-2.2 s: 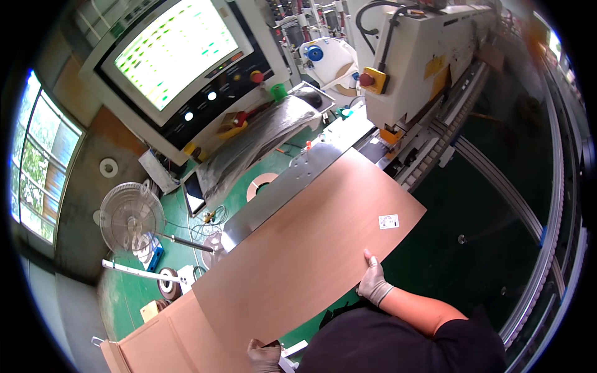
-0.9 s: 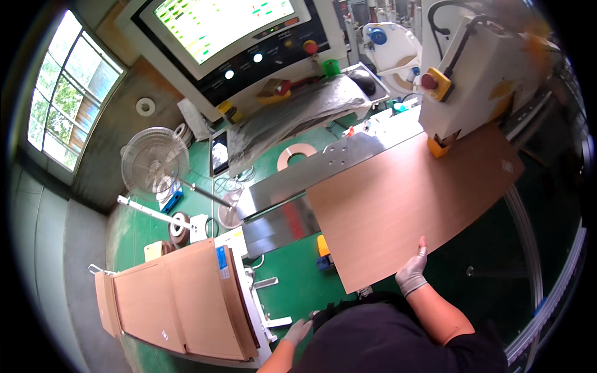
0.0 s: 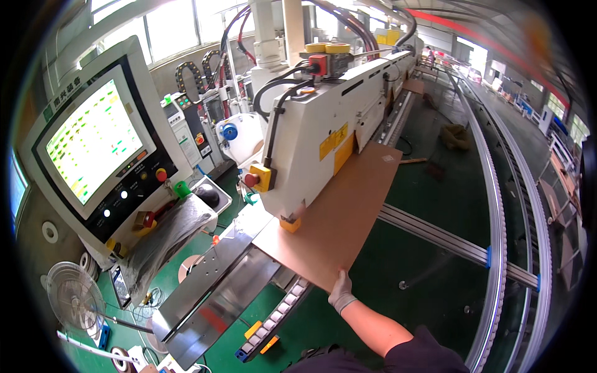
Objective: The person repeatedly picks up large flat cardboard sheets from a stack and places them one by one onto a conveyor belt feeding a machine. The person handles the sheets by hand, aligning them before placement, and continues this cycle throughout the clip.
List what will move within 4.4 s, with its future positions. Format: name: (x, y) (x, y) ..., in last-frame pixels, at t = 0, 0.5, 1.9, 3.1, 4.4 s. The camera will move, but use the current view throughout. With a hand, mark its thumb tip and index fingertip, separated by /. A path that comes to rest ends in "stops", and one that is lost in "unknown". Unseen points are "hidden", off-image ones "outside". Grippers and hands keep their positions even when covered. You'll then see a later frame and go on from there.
long brown panel with white label: (338, 213) (360, 192) hidden hidden hidden
left hand: (275, 367)/(272, 367) outside outside unknown
right hand: (341, 267)/(336, 264) (301, 328)/(298, 331) outside unknown

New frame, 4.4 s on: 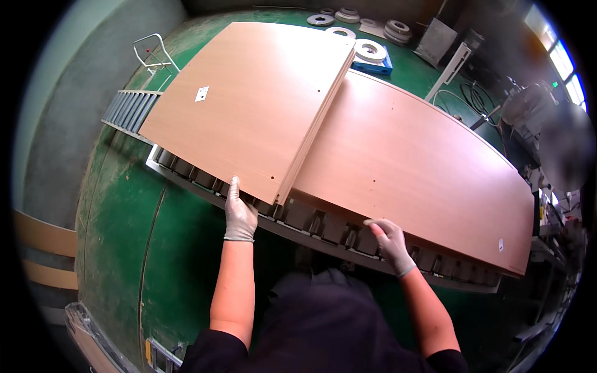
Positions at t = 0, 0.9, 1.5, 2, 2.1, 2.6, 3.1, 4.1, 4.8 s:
bunch of brown square panels: (252, 104) (248, 95) (250, 93) (258, 120) (262, 133) (286, 162) (326, 191) (372, 190) (450, 219)
left hand: (232, 177)/(243, 173) (210, 163)/(226, 166) (233, 174)/(242, 177) (276, 229)/(286, 230) (295, 259)/(300, 257) (187, 187)/(174, 179) (219, 179)/(231, 179) (256, 179)/(263, 182) (440, 236)/(431, 208)
right hand: (373, 227)/(369, 224) (249, 226)/(255, 205) (297, 246)/(294, 242) (310, 229)/(307, 219) (315, 221)/(313, 208) (384, 234)/(373, 223) (419, 258)/(406, 258) (428, 318)/(421, 311) (491, 305)/(489, 300)

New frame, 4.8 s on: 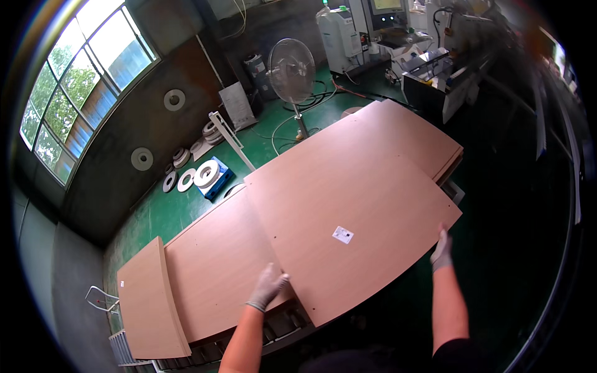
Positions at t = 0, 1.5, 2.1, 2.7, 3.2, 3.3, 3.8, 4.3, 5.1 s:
bunch of brown square panels: (345, 219) (384, 159) (384, 159) (384, 159) (384, 159) (384, 159) (384, 159) hidden hidden
bunch of brown square panels: (147, 303) (157, 310) (169, 323) (215, 315) (259, 292) (272, 284) (311, 233) (360, 185) (382, 156)
left hand: (291, 277)/(274, 265) (191, 346)/(198, 348) (229, 365)/(238, 363) (186, 369)/(194, 369) (196, 346)/(203, 344) (197, 339)/(205, 338) (236, 303)/(242, 301) (322, 255)/(302, 249) (215, 345)/(227, 341)
right hand: (442, 226)/(439, 222) (316, 311)/(312, 317) (210, 345)/(211, 347) (274, 309)/(278, 317) (350, 319)/(356, 323) (369, 318)/(371, 322) (416, 281)/(421, 273) (426, 208)/(435, 198) (353, 258)/(358, 245)

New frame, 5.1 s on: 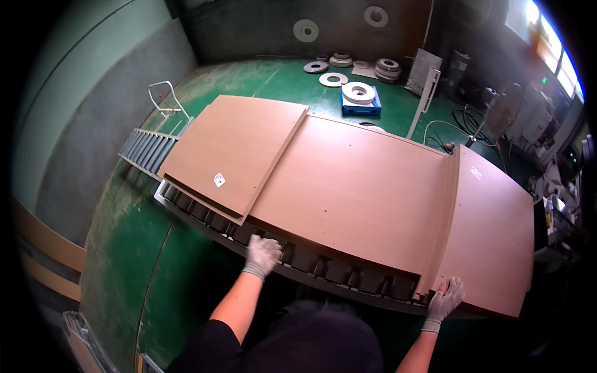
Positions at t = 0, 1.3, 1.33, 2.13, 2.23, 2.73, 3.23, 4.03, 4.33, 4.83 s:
brown square panels with corner label: (238, 151) (263, 209) (268, 210) (393, 241) (409, 246) (489, 250) (498, 243) (507, 240) stops
brown panel with notched corner: hidden (224, 136) (224, 136) (224, 136) (224, 136) (224, 136) (224, 136) (232, 144) (229, 147) (242, 161)
left hand: (260, 233)/(274, 239) (209, 225)/(197, 220) (204, 225)/(192, 221) (296, 186)/(291, 198) (316, 183)/(309, 195) (423, 252)/(414, 245) (426, 267)/(420, 258) (262, 184)/(255, 176) (254, 189)/(252, 181) (220, 215)/(213, 210)
right hand: (445, 286)/(454, 281) (336, 271)/(333, 268) (341, 273)/(338, 270) (419, 338)/(414, 335) (431, 340)/(426, 337) (498, 306)/(506, 304) (491, 300)/(502, 295) (463, 295)/(477, 291) (459, 289)/(475, 287) (455, 288)/(472, 287)

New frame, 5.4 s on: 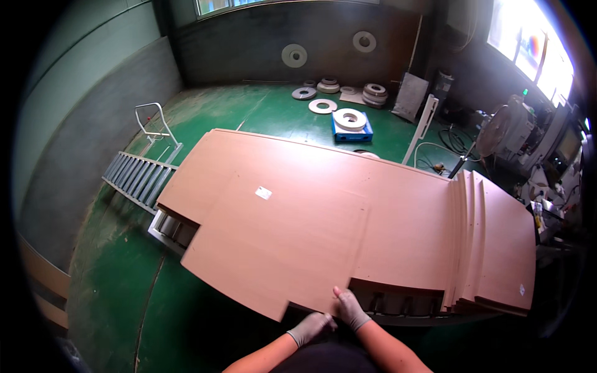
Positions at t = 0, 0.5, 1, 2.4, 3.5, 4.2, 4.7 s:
brown panel with notched corner: (278, 242) (308, 269) (452, 265) hidden (560, 265) (557, 249) (562, 241)
left hand: (328, 315)/(332, 323) (215, 262)/(216, 266) (290, 259)/(298, 256) (546, 313)/(541, 316) (538, 263)/(534, 268) (538, 271)/(533, 275) (545, 268)/(540, 273)
right hand: (340, 291)/(338, 290) (369, 288)/(366, 295) (465, 310)/(456, 316) unknown

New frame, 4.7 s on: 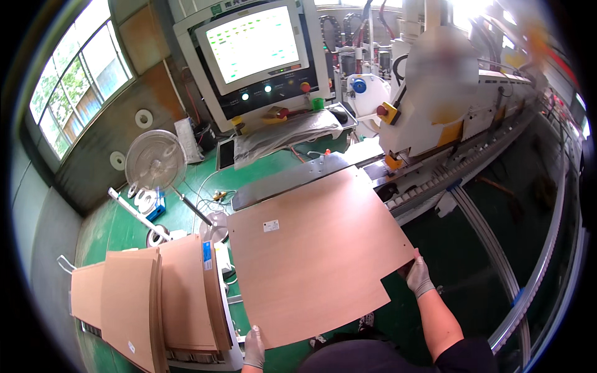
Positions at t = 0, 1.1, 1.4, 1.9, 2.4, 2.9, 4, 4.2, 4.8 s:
brown square panels with corner label: (128, 308) (128, 308) (128, 308) (128, 308) (128, 308) (128, 308) (140, 310) (137, 307) (181, 335)
brown panel with notched corner: (315, 252) (420, 191) (471, 187) (466, 184) (450, 188) (498, 157) stops
left hand: (253, 327)/(261, 329) (306, 306)/(313, 314) (346, 283)/(351, 287) (330, 301)/(329, 307) (299, 338)/(299, 345) (189, 371)/(195, 368) (164, 365)/(166, 364) (159, 358)/(165, 355) (253, 369)/(259, 361)
right hand: (416, 250)/(404, 252) (439, 255)/(430, 256) (462, 253)/(448, 242) (438, 253)/(421, 248) (442, 246)/(433, 245) outside (249, 338)/(257, 345) (275, 327)/(277, 337) (238, 345)/(237, 346)

